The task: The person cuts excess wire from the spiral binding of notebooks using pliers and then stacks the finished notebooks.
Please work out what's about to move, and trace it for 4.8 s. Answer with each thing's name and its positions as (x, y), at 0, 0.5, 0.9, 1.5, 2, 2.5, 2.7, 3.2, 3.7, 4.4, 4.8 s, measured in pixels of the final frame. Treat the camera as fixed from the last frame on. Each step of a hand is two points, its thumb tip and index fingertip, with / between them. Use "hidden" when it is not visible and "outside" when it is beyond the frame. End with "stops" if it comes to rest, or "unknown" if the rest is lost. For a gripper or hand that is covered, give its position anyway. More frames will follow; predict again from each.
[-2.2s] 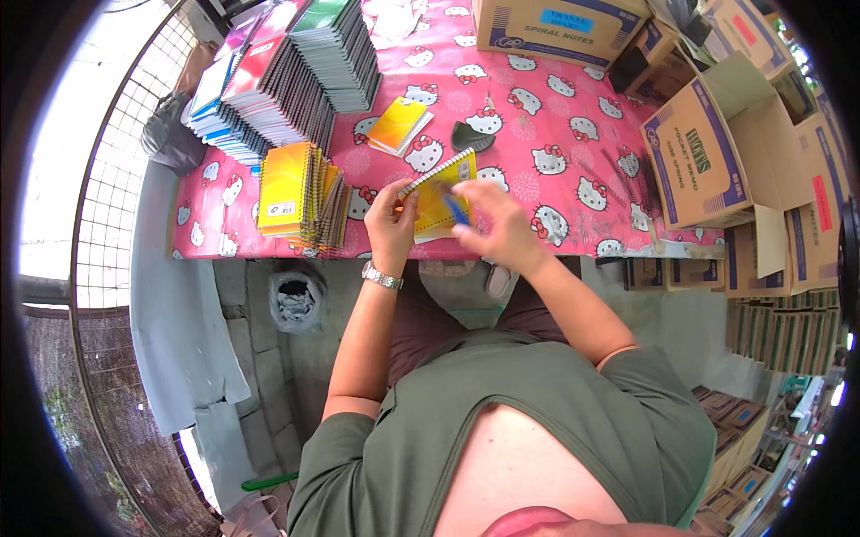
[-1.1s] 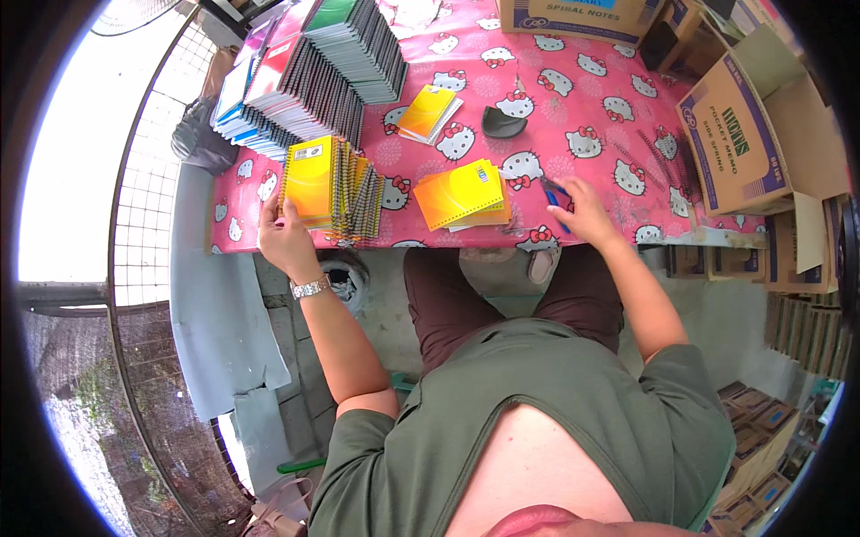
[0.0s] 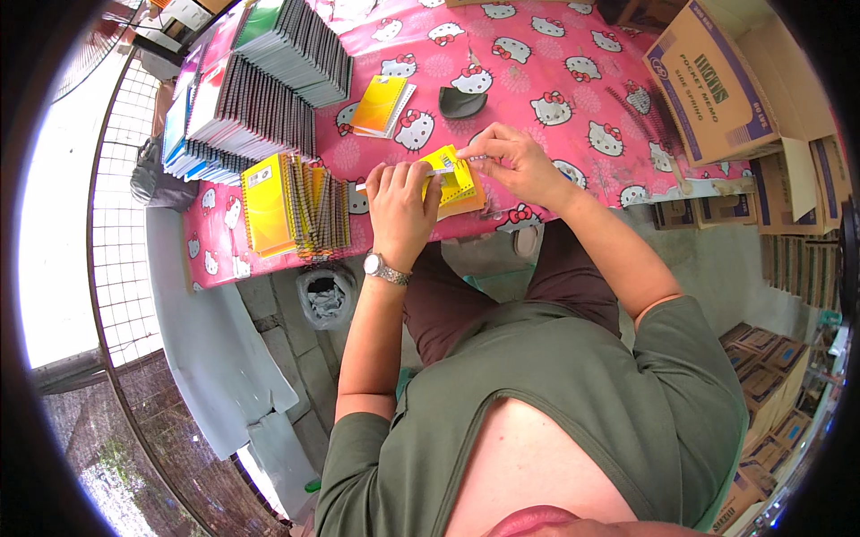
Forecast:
dark green rubber pad: (461, 102) (461, 102) (461, 102) (458, 167) (482, 147) (437, 161) (434, 152) (430, 155) (453, 134) (477, 115) (477, 115)
yellow pocket notebook: (410, 181) (407, 183) (407, 192) (424, 185) (426, 182) (429, 189) (433, 180) (426, 190) (430, 180) (402, 188) (421, 177)
spiral wire coil: (477, 162) (476, 170) (481, 175) (486, 193) (477, 187) (466, 190) (472, 171) (454, 184) (422, 165) (404, 183) (418, 162)
left hand: (435, 178)/(427, 169) (444, 184)/(435, 166) (449, 193)/(438, 180) (447, 192)/(431, 173) (453, 186)/(436, 164) (411, 182)/(407, 163) (410, 177)/(405, 163) (411, 187)/(400, 175) (412, 177)/(402, 171) (411, 185)/(392, 174) (398, 187)/(389, 185)
right hand: (476, 164)/(462, 154) (469, 170)/(451, 149) (457, 136)/(446, 132) (478, 183)/(455, 169) (492, 168)/(456, 157) (456, 165)/(426, 156) (456, 161)/(426, 151) (446, 164)/(413, 165) (441, 171)/(442, 159) (441, 191)/(437, 183) (444, 146)/(438, 124)

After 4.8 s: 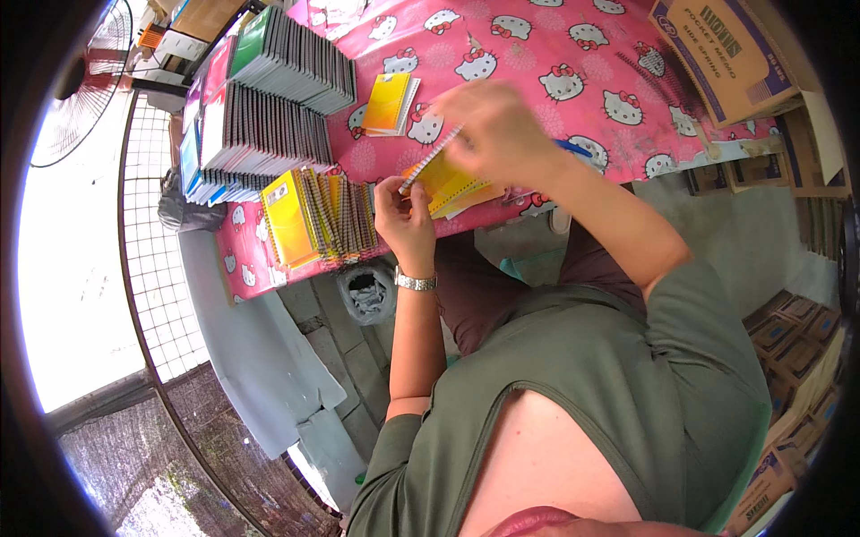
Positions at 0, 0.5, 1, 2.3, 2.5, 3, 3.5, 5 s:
blue-handled pliers: (570, 148) (484, 188) (452, 219) (571, 152) stops
yellow pocket notebook: (439, 169) (441, 155) (424, 151) (287, 214) stops
yellow pocket notebook: (386, 102) (386, 102) (386, 102) (387, 99) (389, 101) (434, 179) (436, 179) (428, 182)
spiral wire coil: (433, 156) (433, 132) (426, 137) hidden hidden hidden hidden hidden
left hand: (416, 183)/(407, 182) (410, 181)/(403, 175) (398, 196)/(393, 183) (388, 103)/(382, 96) (373, 100)/(367, 97) (420, 167)/(422, 155) (442, 180)/(434, 158) (456, 185)/(450, 166)
right hand: (453, 139)/(444, 116) (495, 216)/(486, 165) (460, 233)/(438, 213) (655, 75)/(665, 68) (646, 86)/(653, 74) (659, 77)/(651, 63) (523, 172)/(514, 136) (478, 168)/(465, 151)

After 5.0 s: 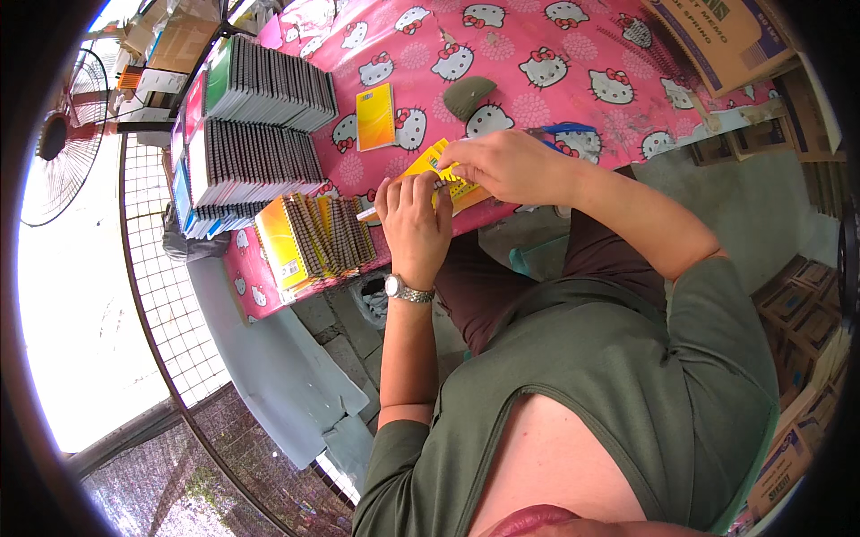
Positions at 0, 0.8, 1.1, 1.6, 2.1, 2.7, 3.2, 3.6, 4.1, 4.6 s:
blue-handled pliers: (555, 136) (555, 136) (555, 136) (555, 136) (555, 136) (555, 136) (442, 205) (438, 221) (422, 210) (425, 234)
dark green rubber pad: (468, 97) (489, 110) (448, 145) (447, 160) (440, 147) (520, 74) (507, 74) stops
yellow pocket notebook: (410, 196) (412, 200) (420, 192) (424, 184) (432, 185) (439, 157) (421, 153) (417, 153) (405, 151) (384, 164)
spiral wire coil: (473, 176) (492, 181) (491, 181) (476, 167) (466, 175) (431, 143) (414, 138) (421, 142) (404, 137) (390, 146)
left hand: (441, 192)/(432, 174) (432, 195)/(417, 184) (443, 195)/(427, 182) (406, 190)/(394, 182) (424, 187)/(412, 176) (404, 178)/(399, 170) (399, 186)/(394, 177) (398, 192)/(393, 178) (393, 198)/(381, 182) (379, 209)/(363, 193)
right hand: (459, 175)/(444, 158) (490, 128)/(489, 105) (442, 184)/(449, 169) (430, 169)/(421, 171) (428, 172)/(431, 161) (505, 90)/(517, 44) (463, 227)/(441, 179) (444, 221)/(427, 206) (458, 231)/(424, 188) (443, 233)/(422, 227)

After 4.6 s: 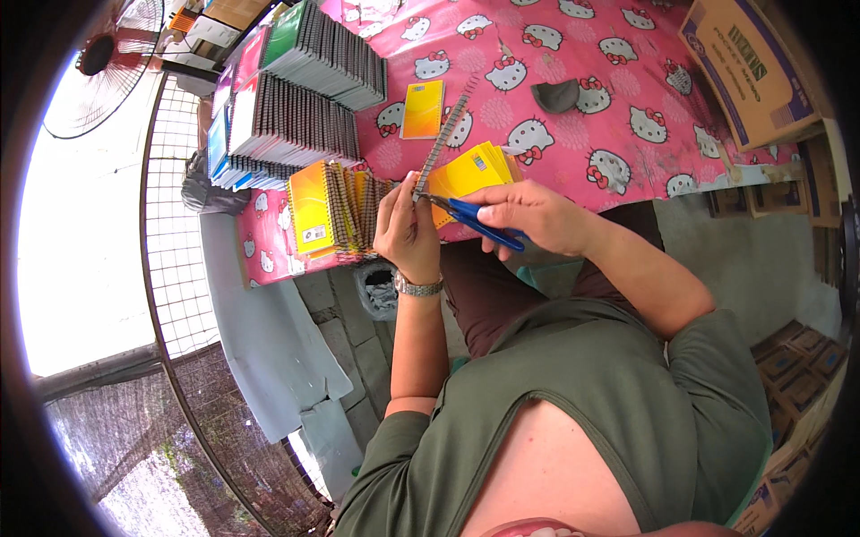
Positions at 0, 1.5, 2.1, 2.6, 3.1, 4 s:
blue-handled pliers: (473, 217) (587, 151) stops
dark green rubber pad: (555, 95) (555, 95) (555, 95) (555, 95) (555, 95) (480, 145)
yellow pocket notebook: (437, 150) (307, 205) stops
yellow pocket notebook: (422, 110) (409, 84) (460, 173) (449, 178) (445, 182) (454, 183)
left hand: (421, 192)/(410, 172) (414, 85)/(418, 94) (479, 176)/(473, 159) (490, 167)/(472, 167) (484, 177)/(473, 162) (461, 189)/(450, 174)
right hand: (482, 223)/(460, 216) (414, 117)/(421, 98) (674, 102)/(675, 90) (517, 157)/(505, 149) (498, 172)/(482, 160) (499, 161)/(474, 147)

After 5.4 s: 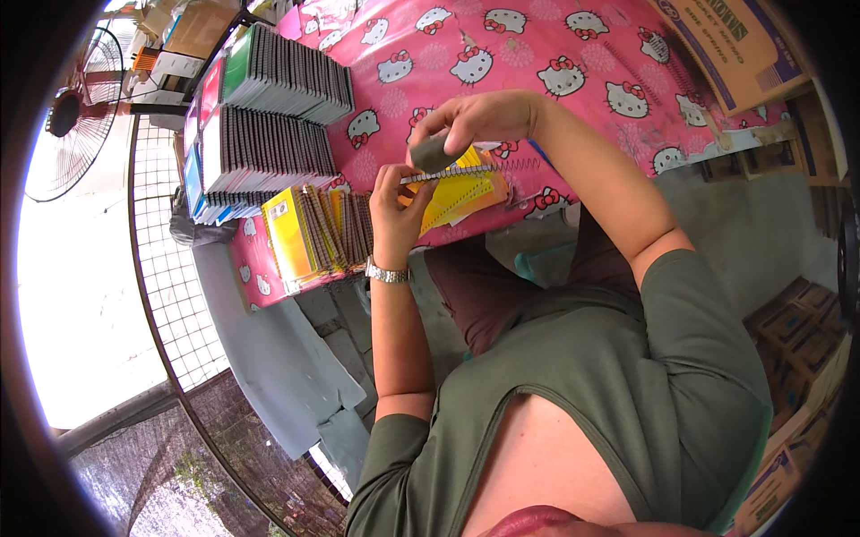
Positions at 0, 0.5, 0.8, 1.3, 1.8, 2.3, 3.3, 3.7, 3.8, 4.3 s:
blue-handled pliers: (536, 149) (536, 149) (540, 158) (435, 237) (474, 217) (602, 158) stops
dark green rubber pad: (434, 153) (522, 101) stops
yellow pocket notebook: (443, 179) (442, 160) (437, 161) (437, 157) (370, 196) (278, 237) stops
yellow pocket notebook: hidden hidden hidden hidden (433, 192) (433, 192) (420, 181) stops
spiral wire coil: (472, 169) (438, 141) (430, 143) (429, 142) (378, 192) hidden hidden hidden hidden hidden
left hand: (431, 184)/(417, 173) (409, 183)/(405, 174) (407, 184)/(398, 174) (406, 191)/(401, 179) (344, 213)/(334, 194) (362, 191)/(353, 170) (446, 180)/(440, 169) stops
right hand: (442, 167)/(423, 167) (515, 119)/(515, 73) (549, 175)/(550, 141) (467, 243)/(437, 197) (516, 221)/(488, 178) (620, 77)/(622, 60) (492, 154)/(475, 147) (496, 162)/(473, 157) (496, 157)/(472, 155) (491, 170)/(470, 165)

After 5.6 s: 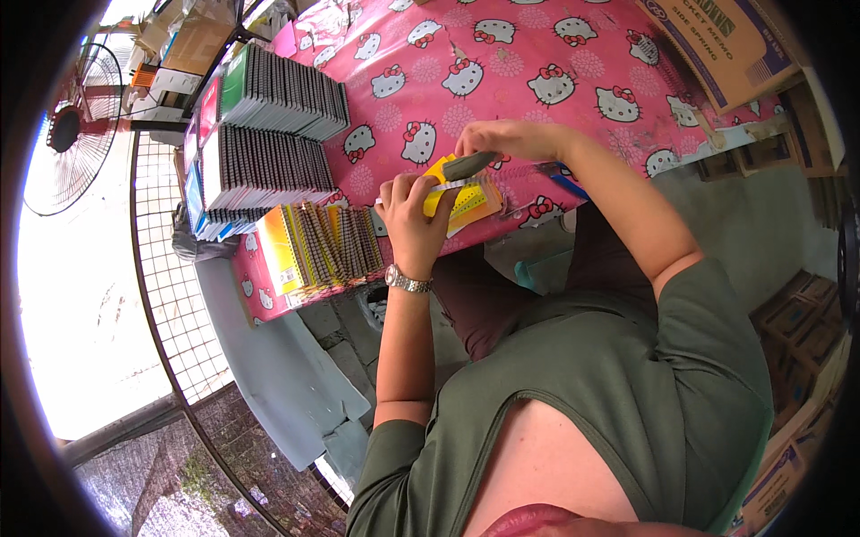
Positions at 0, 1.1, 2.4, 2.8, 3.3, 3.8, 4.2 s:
blue-handled pliers: (566, 181) (566, 181) (559, 172) (554, 174) (443, 219) (506, 171) (522, 142)
dark green rubber pad: (469, 165) (435, 168) (509, 150) stops
yellow pocket notebook: (423, 192) (440, 188) (447, 170) (436, 170) (444, 165) (416, 171) (443, 174)
spiral wire coil: (501, 176) (483, 177) (444, 155) (424, 158) (438, 155) (392, 163) (418, 163)
left hand: (454, 194)/(437, 183) (427, 194)/(416, 183) (413, 188)/(408, 184) (407, 194)/(402, 191) (414, 203)/(408, 190) (394, 201)/(387, 189) (409, 192)/(401, 186)
right hand: (474, 162)/(469, 165) (454, 172)/(429, 171) (555, 175)/(552, 125) (556, 178)/(553, 126) (457, 229)/(444, 190) (504, 160)/(485, 155) (525, 147)/(521, 123)

